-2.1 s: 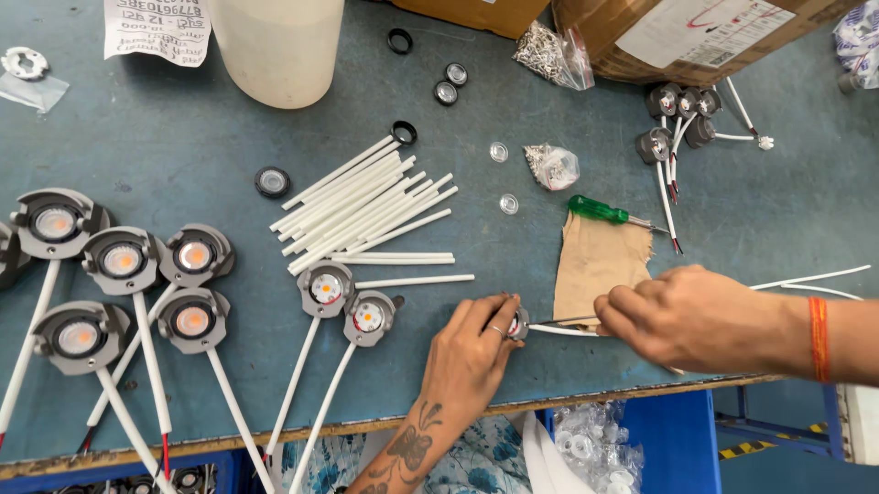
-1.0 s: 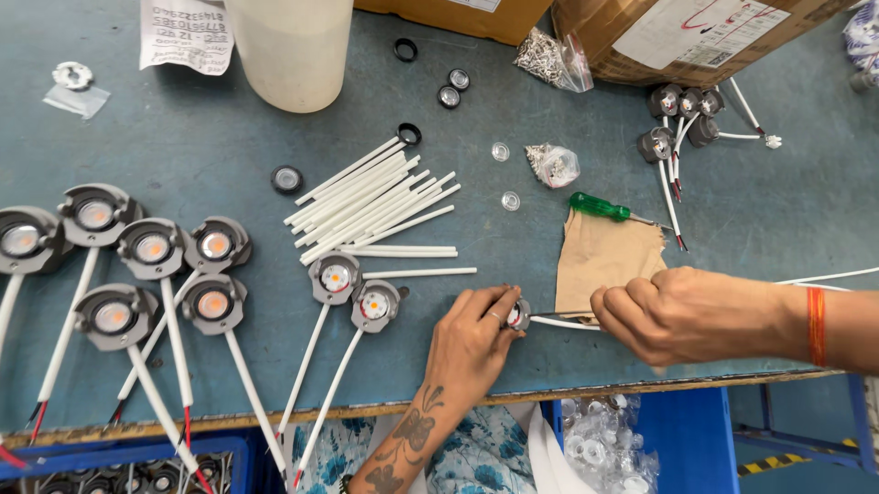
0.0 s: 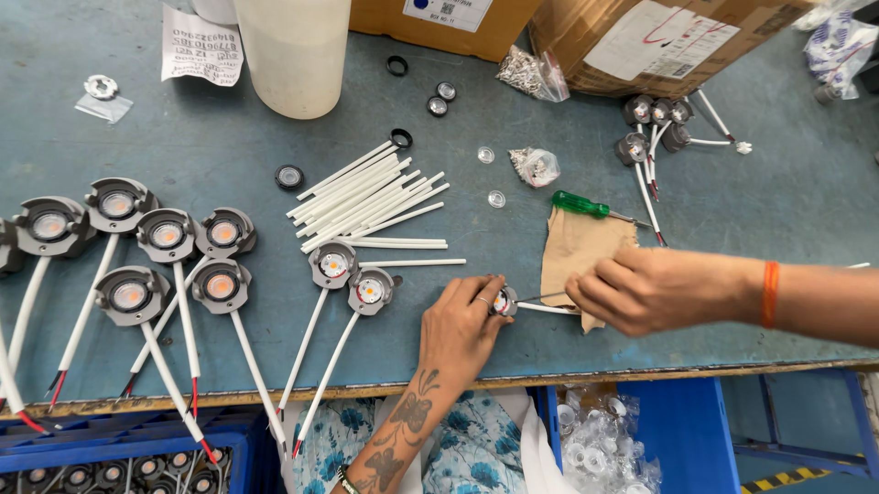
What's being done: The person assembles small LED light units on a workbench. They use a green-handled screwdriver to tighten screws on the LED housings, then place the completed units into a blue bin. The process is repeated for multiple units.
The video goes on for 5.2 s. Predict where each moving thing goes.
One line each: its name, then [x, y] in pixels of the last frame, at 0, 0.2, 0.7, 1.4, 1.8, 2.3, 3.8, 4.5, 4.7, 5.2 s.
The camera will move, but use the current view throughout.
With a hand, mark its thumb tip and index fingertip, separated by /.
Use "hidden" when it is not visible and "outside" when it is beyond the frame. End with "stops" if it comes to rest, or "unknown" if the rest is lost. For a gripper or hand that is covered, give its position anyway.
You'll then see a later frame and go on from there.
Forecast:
green-handled screwdriver: [577, 291] [577, 290] [583, 295] [573, 302] [570, 298] [575, 294] [586, 301] [585, 308] [591, 314] [584, 302]
right hand: [616, 294]/[578, 271] [623, 299]/[586, 275] [584, 298]/[593, 304] [605, 314]/[580, 284] [606, 297]/[573, 275] [614, 300]/[567, 280] [609, 311]/[589, 292] [588, 310]/[585, 313] [590, 306]/[598, 336] [620, 309]/[585, 287]

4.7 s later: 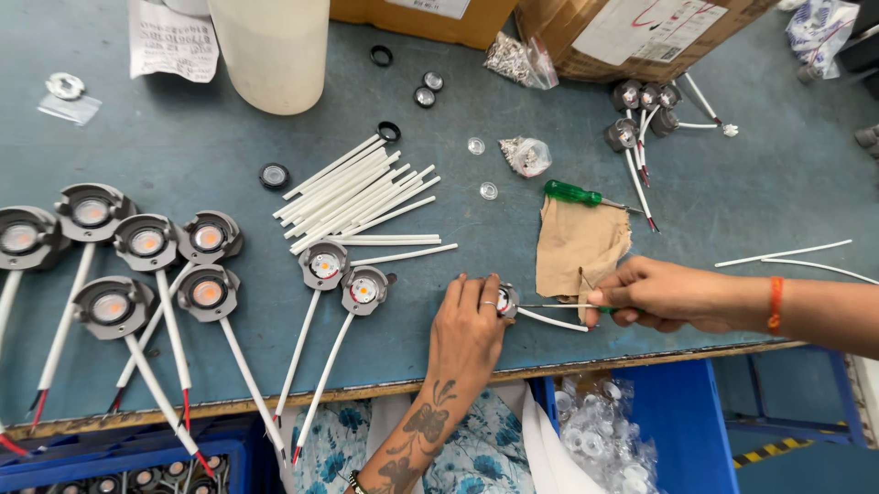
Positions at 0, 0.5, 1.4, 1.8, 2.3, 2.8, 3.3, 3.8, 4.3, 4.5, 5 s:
green-handled screwdriver: [588, 306] [583, 296] [590, 312] [590, 292] [575, 290] [584, 302] [584, 299] [583, 297] [576, 298] [585, 297] [577, 292]
right hand: [587, 298]/[595, 327] [619, 301]/[583, 280] [583, 313]/[597, 334] [620, 298]/[600, 281] [615, 286]/[589, 263] [581, 299]/[602, 330] [619, 296]/[586, 277] [628, 301]/[583, 273] [587, 297]/[595, 315] [594, 317]/[595, 291] [615, 282]/[600, 259]

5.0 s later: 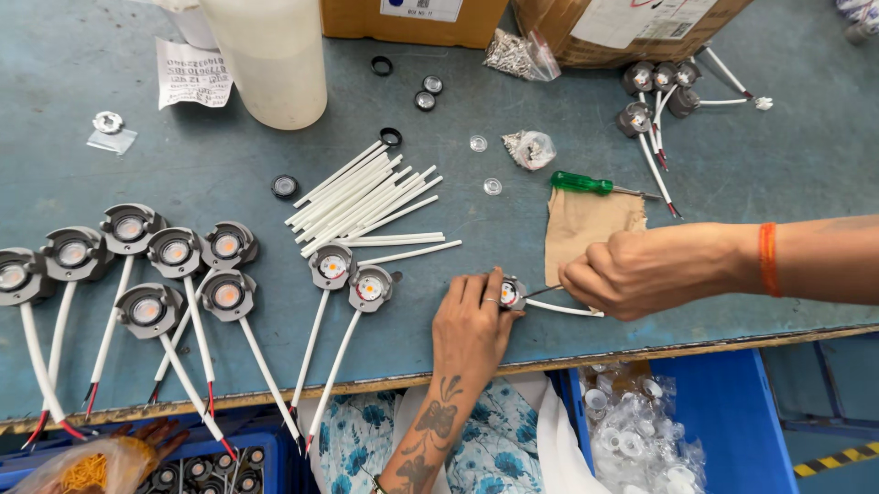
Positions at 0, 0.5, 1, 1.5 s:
green-handled screwdriver: [571, 284] [583, 289] [581, 215] [492, 221]
small gray LED housing with white cable: [510, 294] [505, 292] [493, 288] [491, 287]
left hand: [515, 315]/[498, 271] [507, 312]/[491, 269] [506, 307]/[482, 262] [502, 306]/[475, 262]
right hand: [609, 273]/[591, 250] [616, 294]/[604, 289] [595, 242]/[575, 226] [644, 191]/[510, 181]

